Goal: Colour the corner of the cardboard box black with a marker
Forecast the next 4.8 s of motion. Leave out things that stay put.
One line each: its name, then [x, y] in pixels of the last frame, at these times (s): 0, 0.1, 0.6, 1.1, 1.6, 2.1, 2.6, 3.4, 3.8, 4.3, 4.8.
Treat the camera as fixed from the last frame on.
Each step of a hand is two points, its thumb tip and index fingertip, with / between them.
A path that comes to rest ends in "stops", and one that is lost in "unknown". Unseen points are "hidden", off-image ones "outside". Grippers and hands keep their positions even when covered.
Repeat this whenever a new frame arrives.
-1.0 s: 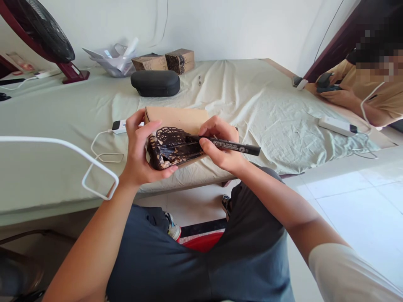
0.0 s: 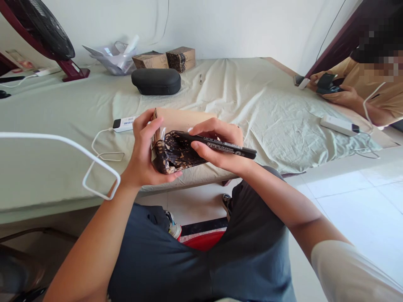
cardboard box with blackened corner: [183, 138] [182, 138] [184, 139] [185, 138] [181, 135] [148, 135] [146, 132] [148, 133] [150, 135] [151, 136] [153, 134]
black marker pen: [217, 144] [215, 145] [217, 147] [214, 153] [238, 125] [213, 102] [208, 126] [210, 132] stops
black smartphone: hidden hidden hidden [234, 129] [234, 129] [234, 129] [234, 129] [231, 136] [231, 134] [234, 137] [230, 137]
left hand: [181, 177]/[159, 119] [182, 177]/[159, 119] [184, 178]/[156, 112] [183, 178]/[158, 113] [175, 174]/[144, 109] [146, 155]/[100, 111] [150, 159]/[101, 113] [147, 160]/[101, 116] [148, 151]/[106, 114] [148, 150]/[108, 113] [150, 147]/[112, 111]
right hand: [188, 144]/[189, 139] [187, 144]/[189, 139] [186, 144]/[190, 141] [184, 153]/[188, 150] [211, 121]/[214, 118] [210, 128]/[209, 119] [216, 136]/[214, 137] [223, 142]/[237, 129] [226, 135]/[236, 128] [209, 138]/[209, 137] [222, 140]/[235, 133]

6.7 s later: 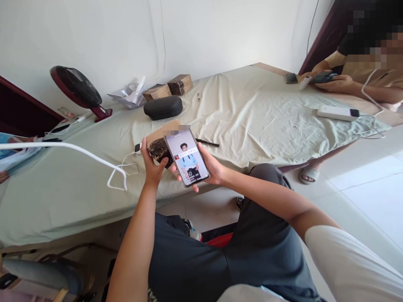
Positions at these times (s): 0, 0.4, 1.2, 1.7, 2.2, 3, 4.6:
cardboard box with blackened corner: [165, 141] [173, 148] [173, 149] [159, 137] [178, 140] [188, 126] [167, 139]
black smartphone: [187, 157] [220, 123] [221, 137] [219, 140] stops
left hand: [168, 158]/[145, 137] [168, 159]/[143, 138] [168, 160]/[144, 138] [138, 153]/[129, 136] [173, 172]/[167, 158] [180, 167]/[173, 149] [176, 154]/[157, 139]
right hand: [196, 141]/[172, 156] [217, 118]/[217, 130] [225, 138]/[227, 136] [204, 143]/[205, 133] [209, 158]/[202, 116] [215, 137]/[229, 93] [184, 176]/[184, 135]

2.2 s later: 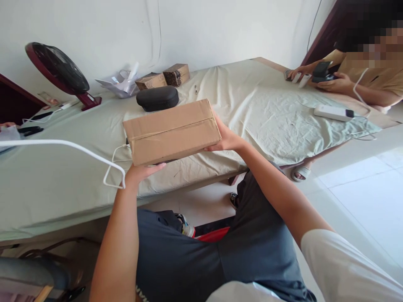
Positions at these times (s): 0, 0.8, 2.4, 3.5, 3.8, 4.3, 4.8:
cardboard box with blackened corner: [172, 133] [182, 118] [160, 130] [172, 135] stops
left hand: [166, 166]/[160, 152] [174, 162]/[167, 142] [168, 148]/[148, 130] [145, 155]/[163, 141] [157, 153]/[164, 145] [157, 151]/[164, 147] [154, 149]/[162, 148]
right hand: [204, 153]/[199, 108] [211, 130]/[228, 83] [177, 172]/[177, 127] [192, 157]/[198, 110] [191, 158]/[195, 113] stops

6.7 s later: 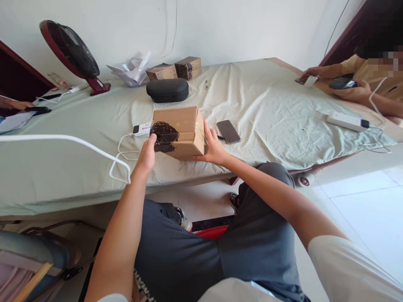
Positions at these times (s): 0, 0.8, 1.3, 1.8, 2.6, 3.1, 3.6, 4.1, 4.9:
cardboard box with blackened corner: [178, 132] [177, 131] [166, 110] [182, 128] [182, 124] [191, 111] [187, 110] [195, 109] [188, 134]
left hand: [151, 135]/[164, 134] [163, 144]/[163, 128] [167, 151]/[167, 130] [161, 156]/[156, 144] [162, 145]/[163, 126] [168, 155]/[158, 126] unknown
right hand: [191, 162]/[205, 118] [198, 145]/[204, 116] [211, 147]/[220, 93] [220, 149]/[216, 97] unknown

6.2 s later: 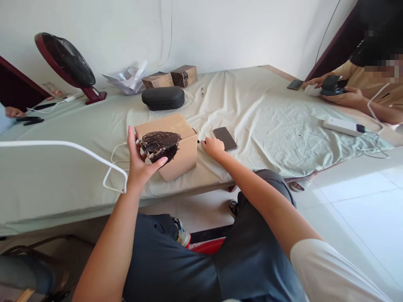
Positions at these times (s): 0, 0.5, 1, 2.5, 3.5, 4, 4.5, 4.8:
cardboard box with blackened corner: [168, 145] [169, 145] [179, 147] [160, 144] [163, 145] [165, 146] [169, 146] [165, 147]
black marker pen: [204, 142] [203, 118] [195, 135] [208, 143] [195, 147] stops
black smartphone: [225, 138] [225, 138] [225, 138] [225, 138] [225, 138] [208, 140] [187, 132] [164, 155]
left hand: [168, 160]/[130, 126] [171, 165]/[132, 127] [185, 174]/[147, 133] [162, 152]/[123, 128] [164, 155]/[127, 129] [166, 156]/[128, 129] [169, 159]/[135, 129] [173, 157]/[143, 128]
right hand: [202, 142]/[205, 145] [209, 114]/[205, 112] [181, 137]/[186, 136] [214, 146]/[209, 141] [203, 137]/[204, 131] [216, 141]/[220, 137] [222, 108]/[202, 116] [202, 126]/[176, 137]

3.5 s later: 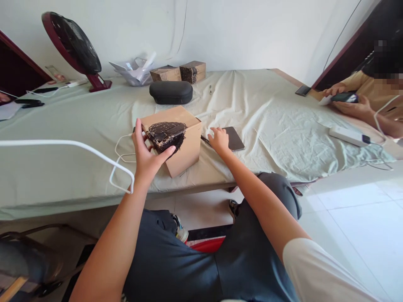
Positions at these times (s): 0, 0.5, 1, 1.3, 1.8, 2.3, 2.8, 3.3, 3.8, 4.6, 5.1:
cardboard box with blackened corner: [173, 139] [175, 140] [180, 141] [175, 142] [176, 141] [177, 140] [184, 139] [177, 131] [198, 126] [212, 116] [205, 156]
black smartphone: [234, 138] [227, 137] [229, 126] hidden [183, 165] hidden [240, 133] [232, 138] hidden hidden hidden
left hand: [174, 149]/[138, 119] [176, 150]/[140, 119] [179, 154]/[147, 120] [183, 152]/[155, 120] unknown
right hand: [211, 135]/[212, 129] [223, 140]/[227, 136] [240, 106]/[219, 112] [220, 122]/[192, 132] [181, 182]/[175, 167] [214, 125]/[182, 139] [233, 134]/[234, 133] [228, 142]/[230, 133] [225, 150]/[219, 121] [235, 137]/[234, 105] [240, 119]/[218, 116]

